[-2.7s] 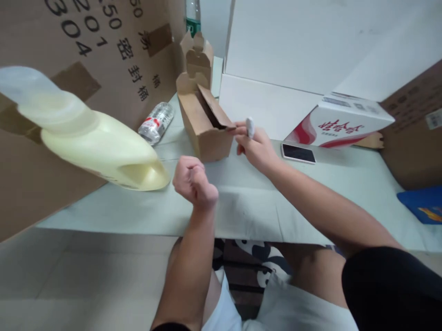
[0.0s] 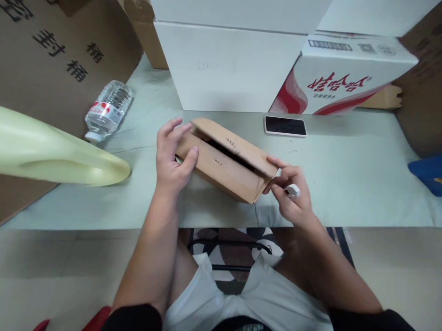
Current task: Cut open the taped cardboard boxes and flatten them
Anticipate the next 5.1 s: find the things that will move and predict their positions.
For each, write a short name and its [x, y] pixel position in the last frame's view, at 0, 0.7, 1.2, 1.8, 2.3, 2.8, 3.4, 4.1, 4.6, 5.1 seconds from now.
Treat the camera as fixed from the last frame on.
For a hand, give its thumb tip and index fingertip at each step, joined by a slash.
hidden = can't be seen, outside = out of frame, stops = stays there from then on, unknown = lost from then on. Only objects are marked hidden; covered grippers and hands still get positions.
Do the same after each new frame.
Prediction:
white utility knife: [291, 191] [285, 185] [314, 188] [311, 199] [312, 192] [343, 203] [310, 215] [305, 224] [312, 222] [321, 223]
small brown cardboard box: [227, 161] [221, 156] [240, 140] [249, 167] [239, 167] [238, 168] [235, 168] stops
left hand: [199, 149]/[192, 128] [179, 144]/[185, 133] [200, 151]/[211, 166] [200, 160]/[197, 148] [222, 191]/[229, 173] [222, 190]/[233, 173] [224, 190]/[231, 174] stops
right hand: [272, 184]/[273, 183] [273, 182]/[274, 179] [300, 192]/[289, 183] [285, 206]/[277, 203] [288, 192]/[275, 194] [323, 198]/[287, 179] [262, 193]/[265, 191] [258, 194]/[262, 196] [260, 196]/[263, 199] [265, 198]/[270, 204]

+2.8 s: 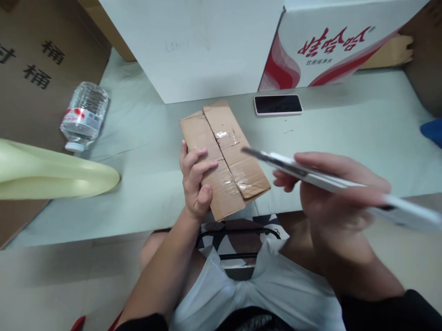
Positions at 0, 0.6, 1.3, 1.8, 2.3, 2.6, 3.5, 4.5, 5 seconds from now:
white utility knife: [338, 187] [303, 203] [299, 212] [307, 210] [317, 210] [326, 212] [334, 199] [292, 215] [284, 187]
right hand: [311, 185]/[274, 165] [249, 184]/[253, 181] [246, 186]/[251, 187] [248, 187]/[252, 191] [254, 189]/[259, 196] [258, 192]/[266, 199] [261, 189]/[267, 199] [239, 225]/[248, 200] [245, 184]/[259, 169]

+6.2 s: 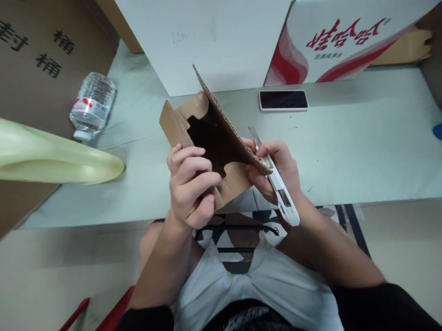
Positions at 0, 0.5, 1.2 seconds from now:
white utility knife: [277, 180] [274, 183] [271, 187]
left hand: [212, 196]/[217, 183] [212, 197]/[213, 176] [219, 190]/[231, 166]
right hand: [244, 170]/[256, 158] [243, 177]/[253, 172] [241, 176]/[245, 176]

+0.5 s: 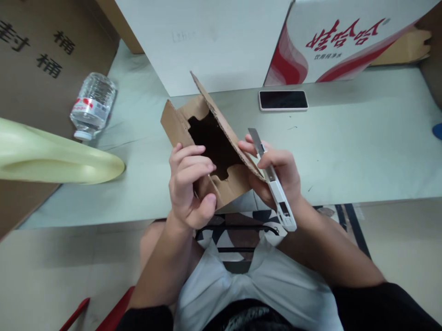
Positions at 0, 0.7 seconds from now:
left hand: [212, 197]/[213, 176] [218, 189]/[231, 166]

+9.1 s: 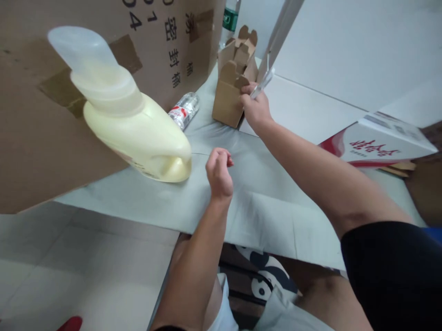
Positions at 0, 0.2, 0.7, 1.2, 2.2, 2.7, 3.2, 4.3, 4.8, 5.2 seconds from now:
white utility knife: [262, 85] [297, 120] outside [387, 257] [355, 249] [394, 247] [433, 242] [433, 296] [427, 286] [429, 284]
small brown cardboard box: [232, 92] [236, 111] [280, 196] [275, 180] [275, 188] [281, 170] [303, 201] [306, 201] stops
left hand: [224, 150]/[228, 159] [217, 147]/[222, 157] [241, 145]/[258, 147] [269, 153]/[264, 154] [258, 160]/[266, 160] unknown
right hand: [242, 99]/[237, 97] [263, 124]/[253, 124] [378, 244]/[354, 238] [330, 230]/[319, 211] [325, 227]/[327, 203] [341, 239]/[332, 204] [392, 238]/[360, 211] [352, 240]/[356, 239] [351, 240]/[354, 242] [354, 241]/[361, 249]

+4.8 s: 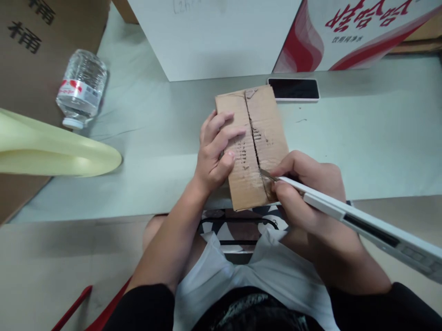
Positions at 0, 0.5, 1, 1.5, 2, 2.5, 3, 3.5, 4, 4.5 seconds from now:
white utility knife: [356, 222] [356, 220] [368, 214] [381, 200] [306, 157] [296, 154] [309, 148] [315, 150] stops
small brown cardboard box: [253, 147] [253, 147] [253, 147] [251, 146] [225, 118] [230, 115] [243, 121] stops
left hand: [235, 155]/[244, 133] [234, 157]/[244, 134] [233, 155]/[243, 133] [228, 154]/[235, 131] [195, 126]/[187, 109] unknown
right hand: [277, 183]/[277, 186] [278, 185]/[282, 194] [283, 192]/[292, 204] [308, 182]/[312, 189] [280, 139]/[293, 137] [270, 142]/[278, 142] [282, 138]/[292, 139] [283, 137]/[297, 138] stops

